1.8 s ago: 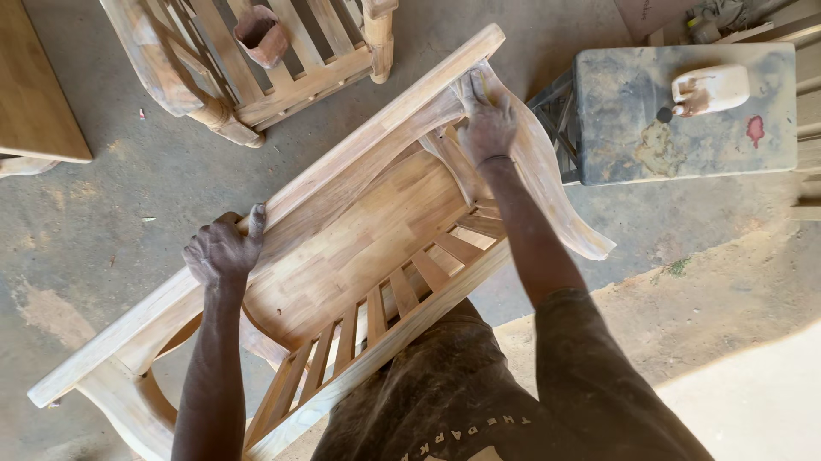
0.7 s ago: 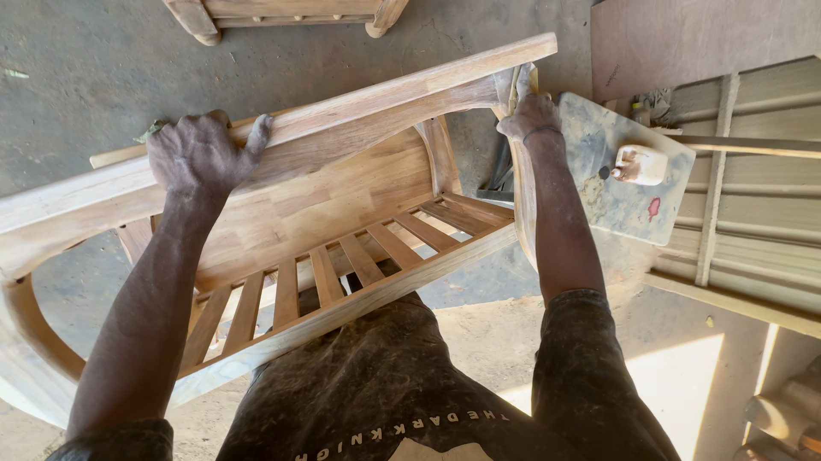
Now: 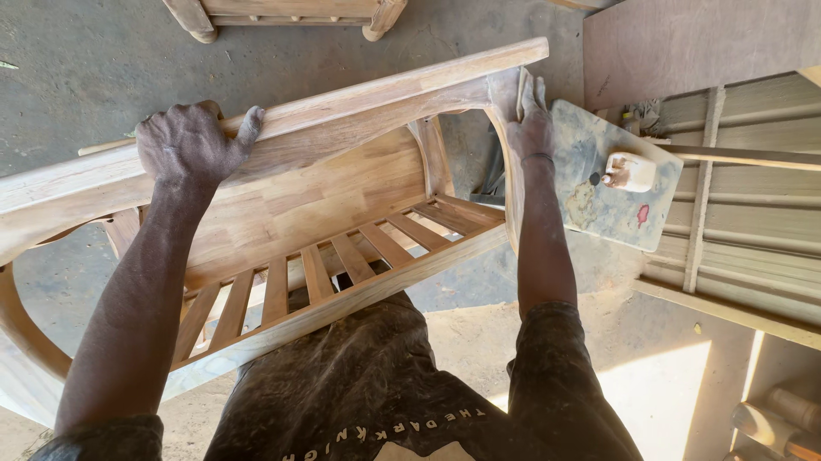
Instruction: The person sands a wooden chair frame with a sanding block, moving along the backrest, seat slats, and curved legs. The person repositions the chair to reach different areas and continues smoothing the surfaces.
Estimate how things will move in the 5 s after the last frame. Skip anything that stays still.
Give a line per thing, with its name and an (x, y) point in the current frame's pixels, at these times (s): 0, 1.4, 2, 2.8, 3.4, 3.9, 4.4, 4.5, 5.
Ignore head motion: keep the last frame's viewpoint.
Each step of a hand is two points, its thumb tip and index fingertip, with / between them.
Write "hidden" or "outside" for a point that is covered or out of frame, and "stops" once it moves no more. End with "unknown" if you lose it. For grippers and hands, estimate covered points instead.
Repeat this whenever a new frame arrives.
wooden chair frame with slats and curved legs: (314, 211) (307, 213) (304, 211) (314, 212) (321, 206) (296, 216) (279, 221) (277, 223) (299, 223)
small sanding block: (523, 92) (467, 105) (456, 103) (382, 125) (489, 98) (419, 115) (309, 156) (335, 147) (488, 104)
left hand: (258, 117)/(213, 140) (243, 114)/(196, 141) (248, 135)/(194, 135) (239, 156)/(202, 127) (239, 155)/(205, 129) (140, 181)/(93, 153) (152, 186)/(104, 148) (148, 186)/(101, 154) (119, 197)/(80, 165)
right hand: (513, 122)/(532, 77) (467, 118)/(491, 74) (456, 127)/(478, 79) (410, 152)/(390, 108) (459, 134)/(466, 88) (409, 155)/(407, 100) (348, 180)/(322, 143) (359, 172)/(332, 137) (466, 140)/(474, 82)

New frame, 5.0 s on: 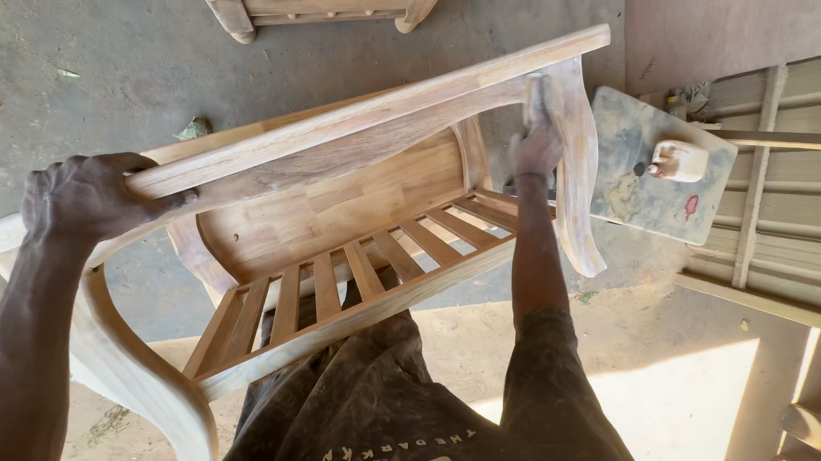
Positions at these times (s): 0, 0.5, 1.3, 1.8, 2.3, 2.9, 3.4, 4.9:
small sanding block: (536, 95) (499, 113) (540, 91) (467, 110) (507, 97) (503, 102) (475, 123) (436, 124)
left hand: (189, 201)/(152, 172) (177, 216)/(140, 189) (193, 204)/(155, 181) (212, 189)/(169, 168) (204, 198)/(158, 174) (196, 204)/(151, 177) (103, 197)/(71, 188) unknown
right hand: (511, 132)/(522, 73) (480, 141)/(503, 96) (518, 124)/(530, 73) (445, 145)/(453, 97) (493, 115)/(522, 70) (481, 132)/(501, 78) (415, 159)/(408, 122) (439, 139)/(446, 103)

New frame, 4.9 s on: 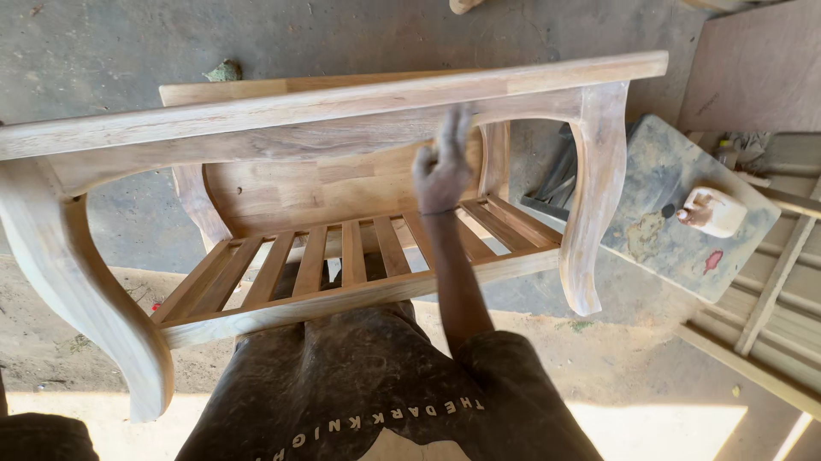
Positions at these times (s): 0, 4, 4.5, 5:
wooden chair frame with slats and curved legs: hidden (289, 219) (351, 204) (363, 194)
small sanding block: (454, 125) (306, 139) (312, 155) (361, 146)
right hand: (454, 142)/(468, 106) (316, 158)/(309, 103) (345, 181)/(327, 138) (374, 158)/(367, 129)

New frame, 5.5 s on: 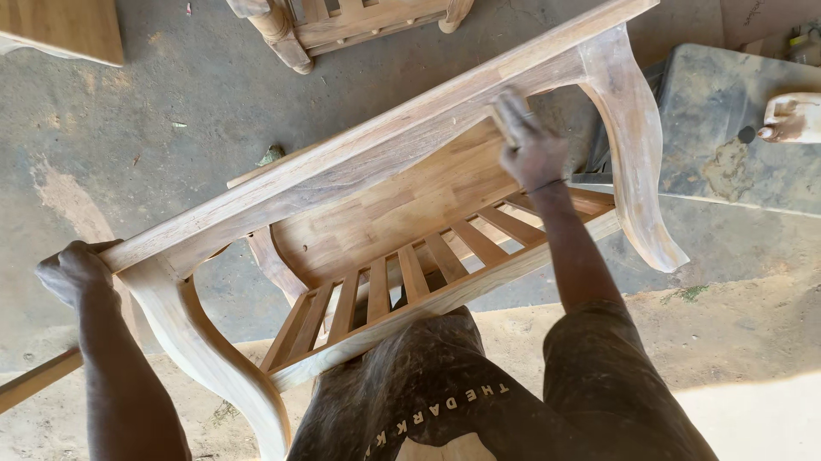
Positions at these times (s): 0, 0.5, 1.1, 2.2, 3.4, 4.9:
wooden chair frame with slats and curved legs: (398, 220) (402, 215) (300, 246) (290, 229) (313, 210) (282, 223)
small sanding block: (511, 115) (439, 131) (224, 203) (195, 255) (174, 206) (183, 224)
left hand: (83, 252)/(57, 258) (90, 219)/(96, 217) (93, 195)/(115, 183) (224, 297)/(238, 292) (271, 380)/(281, 362) (259, 369)/(268, 353)
right hand: (523, 122)/(515, 88) (437, 156)/(439, 102) (259, 222)/(209, 189) (206, 237)/(159, 244) (212, 218)/(156, 224) (224, 223)/(183, 232)

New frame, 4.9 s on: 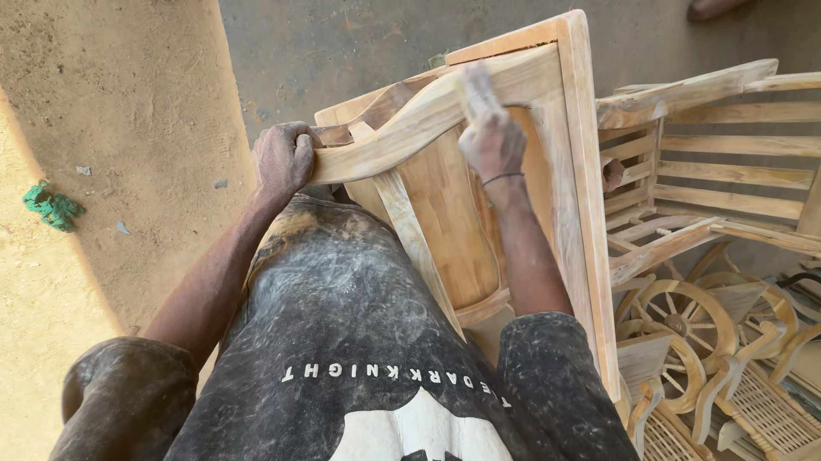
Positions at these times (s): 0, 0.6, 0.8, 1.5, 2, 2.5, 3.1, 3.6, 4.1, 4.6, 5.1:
wooden chair frame with slats and curved legs: (481, 205) (484, 201) (482, 206) (487, 219) (479, 237) (466, 266) (464, 252) (466, 243) (468, 253) (468, 251) (477, 257)
small sanding block: (476, 91) (462, 112) (416, 115) (386, 131) (368, 155) (331, 155) (327, 152) (340, 178) (329, 160) (388, 175) (403, 150)
left hand: (303, 139)/(315, 144) (298, 129)/(310, 133) (297, 123)/(310, 125) (312, 111)/(324, 120) (308, 112)/(345, 135) (291, 113)/(346, 147) (280, 104)/(348, 141) (291, 107)/(349, 145) (297, 114)/(353, 144) (308, 142)/(339, 148) (321, 165)/(320, 165)
right hand: (470, 131)/(467, 87) (449, 149)/(438, 106) (462, 118)/(459, 71) (401, 159)/(392, 120) (381, 188)/(383, 152) (325, 202)/(325, 151) (336, 198)/(329, 154) (369, 197)/(363, 150) (322, 201)/(317, 163) (384, 201)/(381, 150) (379, 192)/(389, 148)

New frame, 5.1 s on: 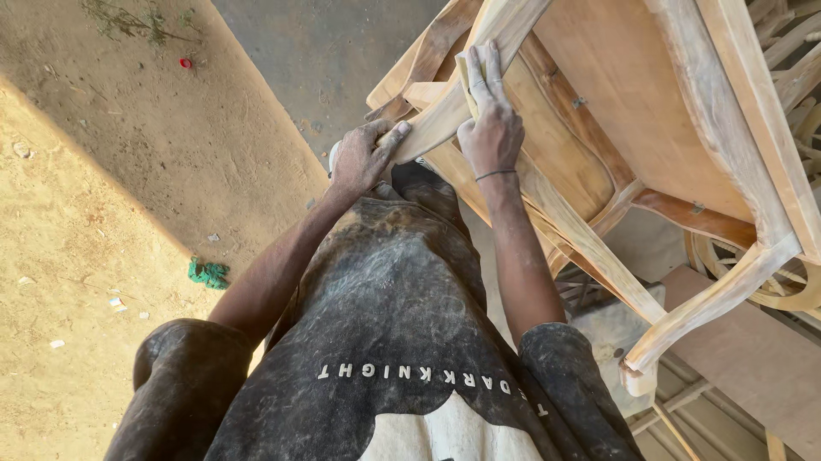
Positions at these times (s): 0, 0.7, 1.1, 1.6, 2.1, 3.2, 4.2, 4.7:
wooden chair frame with slats and curved legs: (603, 154) (595, 157) (588, 152) (582, 143) (592, 151) (592, 129) (598, 129) (585, 135)
small sanding block: (476, 77) (397, 134) (404, 153) (482, 89) (489, 86) (528, 11) (442, 115) (429, 141)
left hand: (402, 134)/(398, 136) (375, 157)/(394, 138) (383, 152)/(400, 129) (386, 153)/(399, 130) (388, 152)/(387, 140) (388, 130)/(383, 147) (398, 118)/(392, 134) (393, 150)/(388, 130)
right hand: (467, 134)/(460, 83) (417, 182)/(389, 131) (421, 185)/(383, 137) (486, 143)/(451, 93) (480, 137)/(468, 80) (533, 58)/(494, 18) (483, 123)/(442, 90) (467, 152)/(438, 109)

